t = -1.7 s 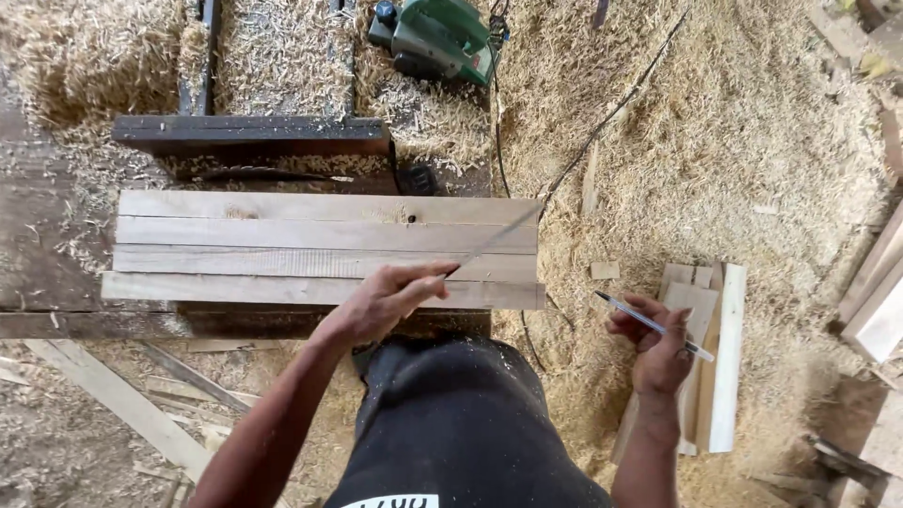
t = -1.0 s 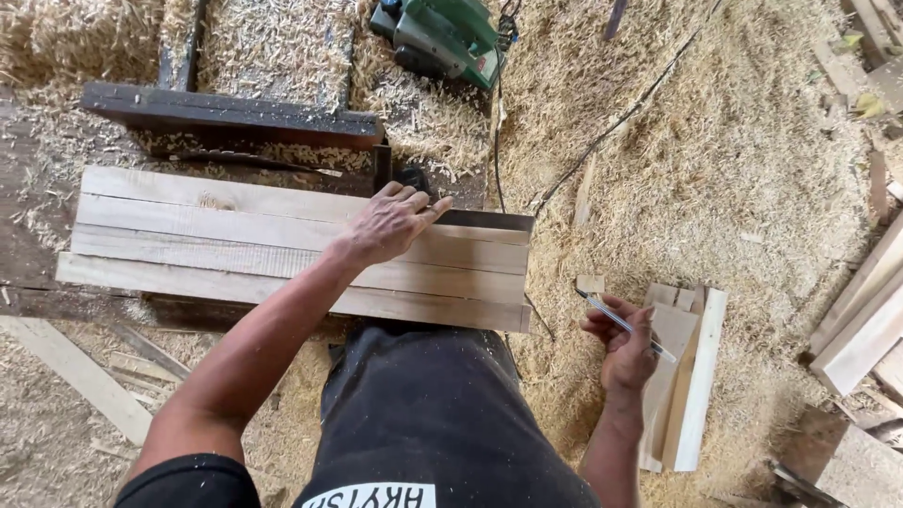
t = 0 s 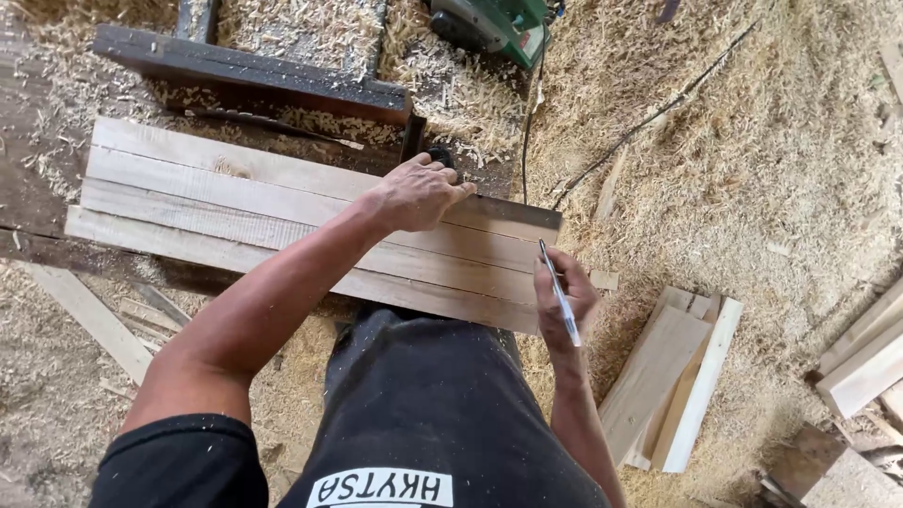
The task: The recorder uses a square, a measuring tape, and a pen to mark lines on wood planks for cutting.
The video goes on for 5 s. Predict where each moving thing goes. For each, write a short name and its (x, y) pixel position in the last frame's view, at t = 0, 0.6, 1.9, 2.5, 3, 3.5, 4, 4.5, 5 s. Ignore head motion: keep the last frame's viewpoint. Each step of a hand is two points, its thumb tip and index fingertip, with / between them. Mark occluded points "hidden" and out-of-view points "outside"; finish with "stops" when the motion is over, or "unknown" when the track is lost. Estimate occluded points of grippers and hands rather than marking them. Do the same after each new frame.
metal try square: (483, 207) (490, 205) (498, 200) (497, 199) (495, 180) (478, 231) (502, 246) stops
ballpoint pen: (560, 294) (547, 272) (552, 262) (552, 261) (612, 284) (498, 294) (517, 302) (520, 306) (536, 323)
left hand: (446, 195)/(473, 184) (455, 195)/(477, 186) (458, 191)/(479, 179) (455, 190)/(480, 178) (450, 186)/(474, 167) (490, 271)/(472, 254) (445, 337)/(495, 271) (451, 327)/(504, 257) (447, 321)/(503, 251)
right hand: (544, 263)/(545, 255) (526, 236)/(531, 237) (532, 229)/(536, 227) (532, 229)/(536, 226) (587, 237)/(577, 247) (479, 316)/(471, 311) (487, 310)/(484, 308) (492, 312)/(490, 311) (522, 315)/(503, 327)

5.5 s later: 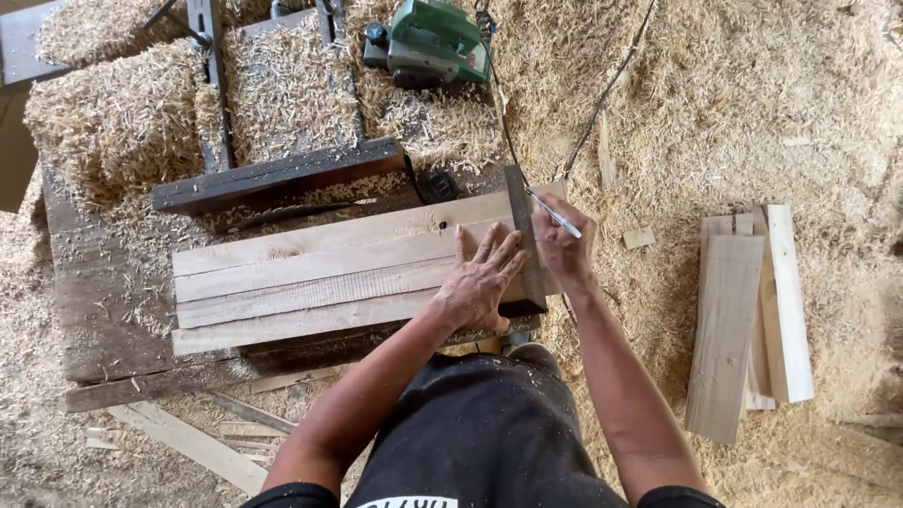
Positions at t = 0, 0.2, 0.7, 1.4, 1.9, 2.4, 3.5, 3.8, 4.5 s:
metal try square: (523, 243) (523, 241) (524, 240) (525, 238) (524, 239) (526, 239) (453, 246) (427, 155) (487, 119)
ballpoint pen: (555, 214) (551, 212) (557, 211) (563, 254) (571, 274) (576, 299) (541, 272) (557, 251) (749, 409)
left hand: (503, 327)/(524, 247) (503, 327)/(523, 247) (506, 325)/(525, 245) (502, 325)/(524, 244) (500, 324)/(525, 244) (500, 321)/(525, 244) (498, 307)/(495, 276) (444, 190)/(450, 184) (449, 186)/(428, 151)
right hand: (546, 204)/(541, 190) (544, 203)/(539, 191) (545, 205)/(538, 207) (553, 244)/(547, 237) (560, 263)/(552, 254) (564, 289)/(556, 278) (524, 284)/(515, 295) (541, 263)/(522, 261) (741, 388)/(717, 383)

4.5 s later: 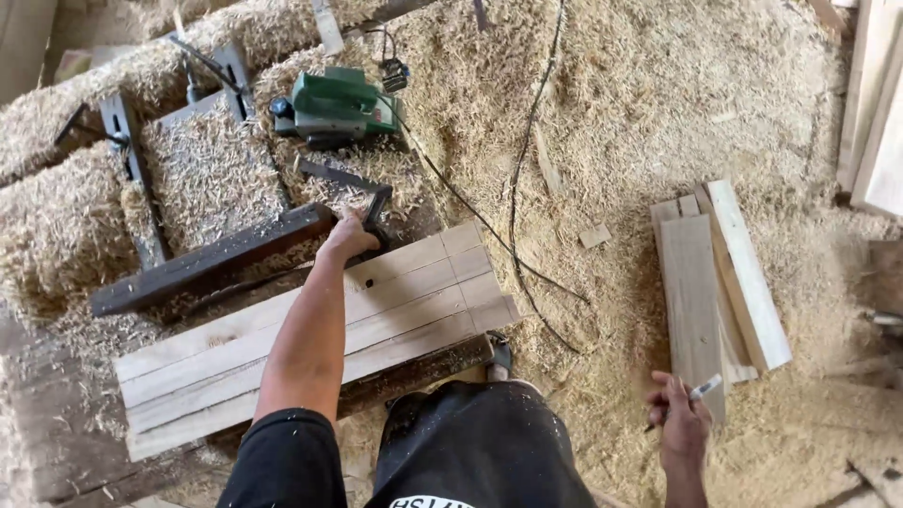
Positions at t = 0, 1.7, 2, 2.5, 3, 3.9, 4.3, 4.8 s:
ballpoint pen: (689, 398) (324, 436) (374, 396) (418, 338) (450, 343) (326, 346) (531, 260) (550, 181)
black tape measure with green blade: (370, 243) (292, 428) (358, 392) (390, 366) (430, 382) (290, 389) (160, 408) (113, 379)
right hand: (677, 379)/(657, 377) (311, 468)/(309, 450) (360, 412)/(348, 395) (402, 369)/(404, 359) (437, 373)/(440, 374) (311, 379)/(317, 381) (487, 263)/(490, 264) (530, 203)/(537, 201)

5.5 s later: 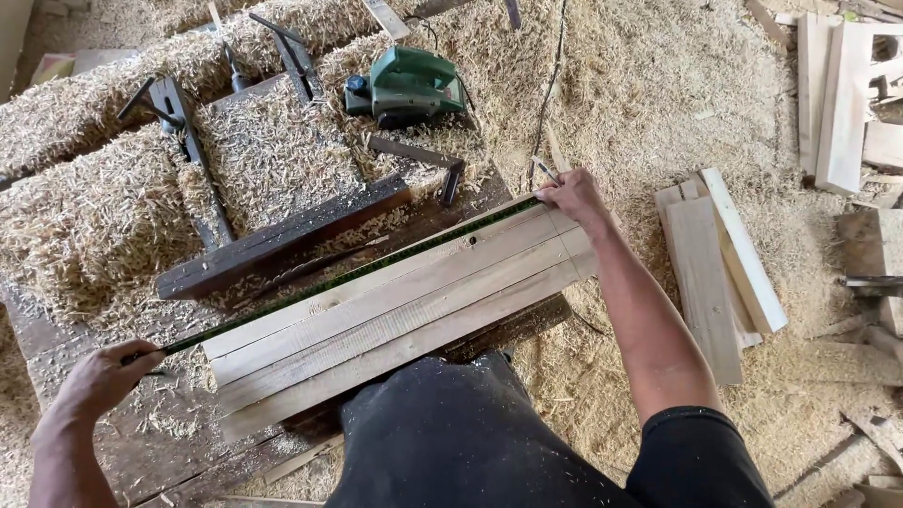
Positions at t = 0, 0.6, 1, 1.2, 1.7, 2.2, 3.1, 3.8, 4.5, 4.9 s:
ballpoint pen: (547, 172) (548, 170) (567, 152) (577, 145) (473, 193) (336, 308) (330, 313) (330, 315) (451, 266) (493, 251)
black tape measure with green blade: (134, 361) (179, 383) (238, 340) (269, 321) (293, 311) (308, 311) (311, 314) (312, 315) (286, 331) (344, 390)
left hand: (157, 358)/(162, 360) (199, 374)/(185, 388) (220, 356)/(208, 359) (231, 349)/(218, 350) (252, 338)/(237, 353) (258, 333)/(240, 343) (265, 330)/(244, 338) (265, 330)/(245, 339) (239, 347)/(234, 351) (340, 374)/(338, 374)
right hand: (541, 193)/(545, 189) (539, 182)/(545, 184) (556, 173)/(559, 167) (566, 166)/(568, 163) (470, 177)/(461, 193) (310, 310)/(309, 308) (305, 313)/(304, 311) (303, 313)/(303, 313) (428, 284)/(426, 282) (465, 271)/(458, 267)

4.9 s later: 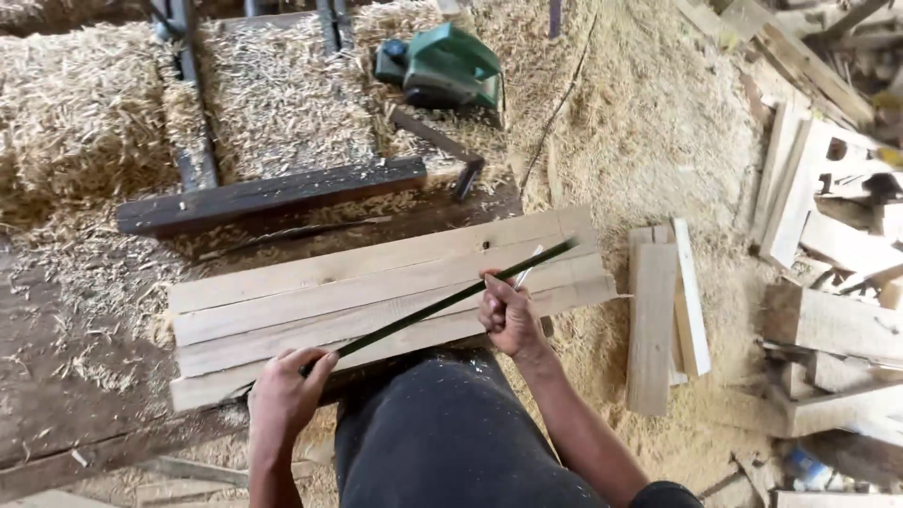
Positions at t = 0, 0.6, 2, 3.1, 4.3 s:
metal try square: (443, 143) (443, 143) (436, 122) (244, 305) (238, 306)
ballpoint pen: (525, 272) (450, 298) (474, 100) (256, 210) (245, 208)
black tape measure with green blade: (306, 370) (397, 327) (490, 166) stops
left hand: (337, 356)/(330, 354) (435, 318)/(389, 281) (291, 415)/(286, 401) (282, 348)/(296, 359) (282, 349)/(298, 352)
right hand: (494, 283)/(483, 277) (450, 337)/(437, 312) (468, 133)/(475, 119) (268, 227)/(258, 222) (257, 217)/(257, 215)

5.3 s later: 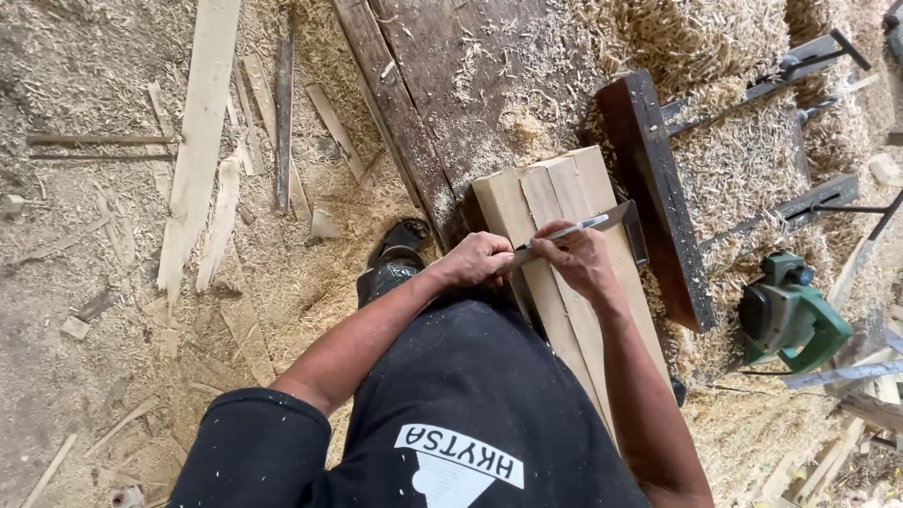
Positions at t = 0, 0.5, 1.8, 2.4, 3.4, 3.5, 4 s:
metal try square: (581, 226) (543, 246) (559, 240) (563, 241) (574, 239) stops
ballpoint pen: (567, 231) (580, 222) (647, 199) (647, 197) (671, 193) (653, 204) (653, 217)
right hand: (536, 242)/(535, 240) (552, 232)/(551, 230) (607, 206)/(608, 206) (612, 205)/(612, 206) (644, 200)/(640, 200) (634, 203)/(628, 211) (667, 206)/(655, 205)

